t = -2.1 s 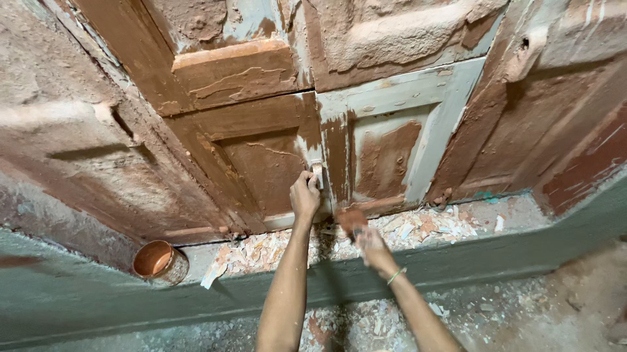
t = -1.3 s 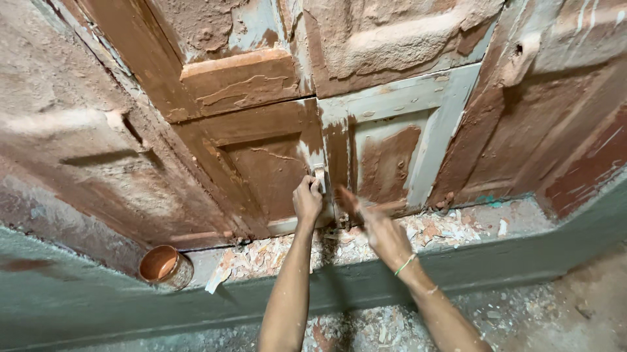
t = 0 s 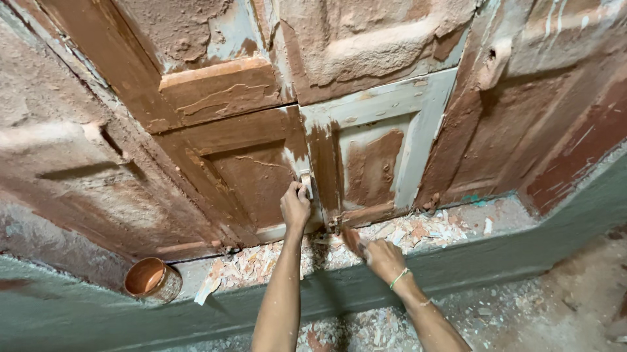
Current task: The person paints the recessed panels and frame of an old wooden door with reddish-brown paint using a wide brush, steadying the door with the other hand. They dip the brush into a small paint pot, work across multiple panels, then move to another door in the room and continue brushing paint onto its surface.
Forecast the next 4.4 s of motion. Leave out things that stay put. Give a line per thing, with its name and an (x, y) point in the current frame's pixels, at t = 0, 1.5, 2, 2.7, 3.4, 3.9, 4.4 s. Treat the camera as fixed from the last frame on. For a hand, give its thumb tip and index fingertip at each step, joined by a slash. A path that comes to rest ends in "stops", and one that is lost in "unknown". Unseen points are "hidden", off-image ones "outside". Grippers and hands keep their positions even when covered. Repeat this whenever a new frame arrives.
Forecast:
wide paintbrush: (359, 247) (344, 223) (363, 224) (364, 217) (370, 216) (450, 208) (330, 239)
left hand: (302, 187)/(303, 189) (300, 186)/(300, 188) (299, 188)/(299, 190) (295, 189)/(296, 191) (295, 192)/(295, 192) (297, 191)/(298, 192) (297, 205)/(294, 200)
right hand: (368, 242)/(357, 234) (356, 252)/(354, 238) (364, 257)/(362, 220) (362, 246)/(366, 229) (369, 255)/(375, 224) (429, 231)/(448, 217) (350, 272)/(347, 252)

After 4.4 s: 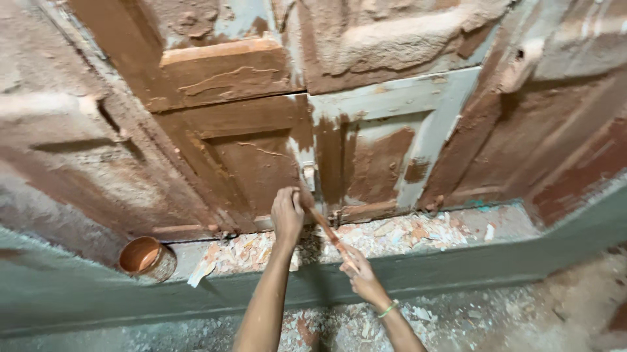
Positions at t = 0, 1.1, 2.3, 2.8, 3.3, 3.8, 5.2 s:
wide paintbrush: (327, 231) (192, 246) (313, 227) (414, 213) (426, 166) (398, 224) (427, 153)
left hand: (297, 194)/(295, 189) (200, 284)/(165, 277) (310, 293)/(280, 278) (362, 243)/(334, 218) (359, 198)/(337, 169) (366, 198)/(346, 169) (359, 191)/(338, 163)
right hand: (344, 265)/(344, 245) (204, 248)/(193, 246) (331, 252)/(327, 237) (431, 255)/(427, 233) (429, 211)/(436, 181) (399, 243)/(393, 210) (431, 199)/(439, 174)

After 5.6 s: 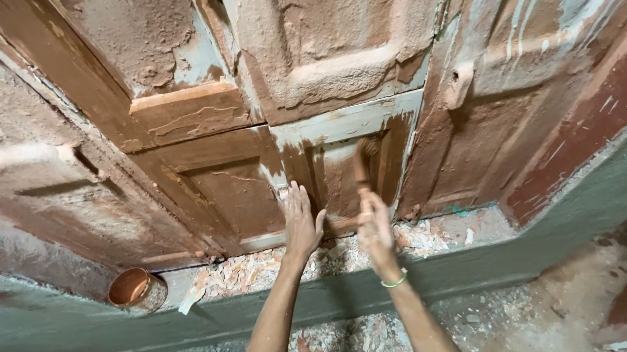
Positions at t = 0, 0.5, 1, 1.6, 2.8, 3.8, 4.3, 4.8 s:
wide paintbrush: (362, 179) (392, 178) (329, 177) (400, 150) (343, 161) (438, 157) (309, 175) (387, 153)
left hand: (322, 211)/(299, 185) (323, 216)/(303, 192) (295, 192)/(274, 169) (292, 182)/(268, 153) (275, 180)/(249, 151) (287, 176)/(267, 146) (271, 181)/(248, 151) (273, 183)/(250, 155)
right hand: (365, 217)/(366, 194) (396, 213)/(398, 190) (344, 219)/(341, 193) (400, 186)/(404, 163) (359, 199)/(352, 177) (427, 190)/(437, 169) (337, 212)/(325, 193) (385, 189)/(393, 165)

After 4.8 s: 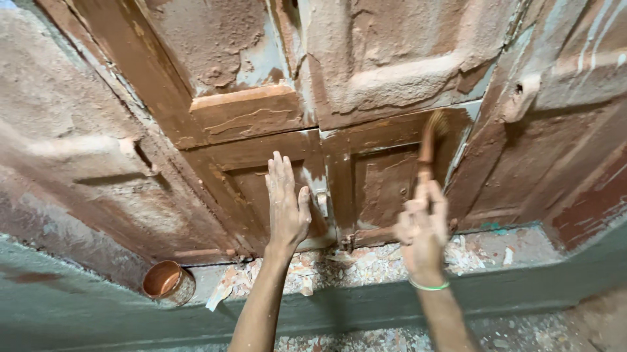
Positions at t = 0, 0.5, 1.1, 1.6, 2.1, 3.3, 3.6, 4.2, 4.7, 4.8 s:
wide paintbrush: (425, 164) (351, 169) (335, 190) (346, 191) (344, 241) (465, 146) (450, 145) (447, 169) (433, 214) (433, 192)
left hand: (305, 186)/(284, 157) (295, 189)/(277, 161) (306, 196)/(291, 169) (301, 205)/(284, 177) (299, 210)/(283, 183) (368, 190)/(352, 159) (389, 169)/(370, 134) (375, 147)/(355, 113) stops
right hand: (421, 201)/(430, 177) (362, 219)/(362, 191) (346, 237)/(347, 209) (357, 231)/(356, 205) (354, 271)/(355, 251) (474, 217)/(475, 167) (433, 212)/(452, 162) (450, 196)/(447, 176) (455, 218)/(427, 214) (456, 210)/(433, 201)

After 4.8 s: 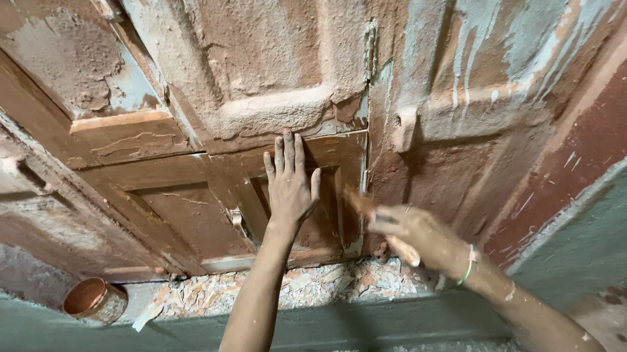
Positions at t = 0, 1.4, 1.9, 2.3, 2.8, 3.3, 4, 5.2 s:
wide paintbrush: (372, 214) (377, 213) (368, 237) (365, 175) (384, 131) (347, 158) (346, 125) (296, 130)
left hand: (317, 171)/(295, 136) (311, 175)/(291, 137) (310, 177)/(292, 137) (311, 177)/(294, 136) (287, 175)/(264, 135) (263, 172)/(239, 131) (269, 170)/(252, 129) (255, 166)/(230, 130)
right hand: (395, 232)/(371, 223) (383, 242)/(379, 231) (380, 252)/(363, 255) (377, 205)/(364, 201) (397, 174)/(383, 159) (359, 187)/(343, 177) (356, 164)/(344, 154) (315, 171)/(293, 158)

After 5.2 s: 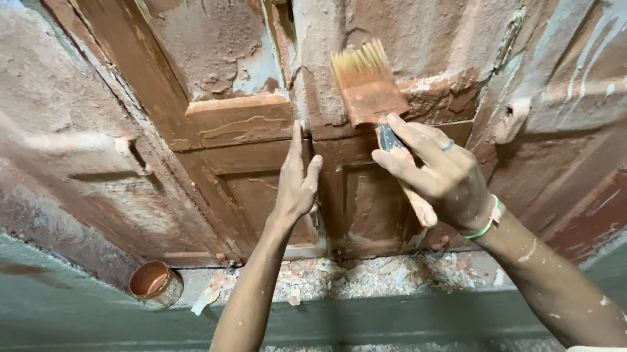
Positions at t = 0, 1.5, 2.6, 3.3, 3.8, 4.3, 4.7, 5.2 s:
wide paintbrush: (382, 119) (439, 198) (388, 209) (379, 257) (371, 263) (429, 261) (324, 275) (432, 269)
left hand: (317, 156)/(293, 120) (321, 198)/(314, 174) (319, 229)/(312, 212) (340, 255)/(342, 249) (365, 277)/(368, 263) (351, 264)/(343, 251) (303, 246)/(302, 234) (319, 243)/(320, 230)
right hand: (397, 161)/(379, 148) (433, 220)/(446, 216) (384, 243)/(386, 232) (373, 281)/(377, 265) (370, 296)/(373, 278) (416, 287)/(432, 269) (340, 302)/(332, 276) (414, 291)/(433, 268)

